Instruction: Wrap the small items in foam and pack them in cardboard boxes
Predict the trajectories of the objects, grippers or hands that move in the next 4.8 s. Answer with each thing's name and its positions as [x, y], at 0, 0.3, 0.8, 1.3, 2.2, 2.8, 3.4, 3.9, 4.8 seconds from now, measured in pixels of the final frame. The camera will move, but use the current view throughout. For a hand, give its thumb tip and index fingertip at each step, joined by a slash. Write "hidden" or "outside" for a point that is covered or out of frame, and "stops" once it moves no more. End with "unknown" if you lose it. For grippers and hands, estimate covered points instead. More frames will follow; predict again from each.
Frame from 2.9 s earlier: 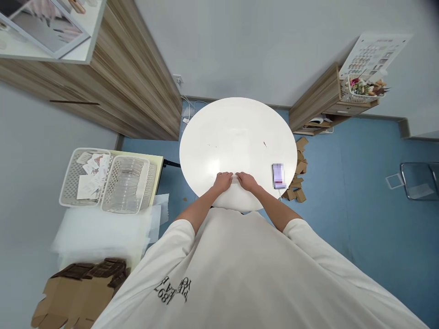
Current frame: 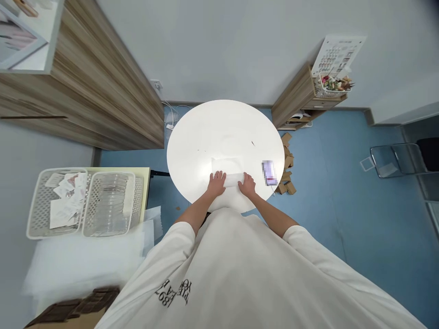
left hand: [224, 188]/[227, 174] [225, 189]/[229, 176] [223, 193]/[231, 182] [220, 190]/[229, 181] [219, 183]/[214, 183] [224, 183]/[225, 180] [222, 188]/[226, 178] [223, 189]/[228, 179] [221, 187]/[219, 176]
right hand: [240, 181]/[244, 173] [238, 180]/[244, 175] [236, 180]/[242, 177] [232, 182]/[231, 179] [228, 185]/[226, 177] [229, 185]/[227, 177] [232, 191]/[226, 183] [232, 192]/[227, 183] [227, 171]/[226, 167]

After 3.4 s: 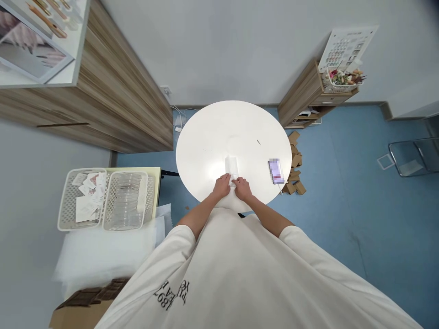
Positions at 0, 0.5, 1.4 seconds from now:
right hand: [238, 189]/[232, 182] [238, 190]/[233, 181] [233, 170]/[231, 165]

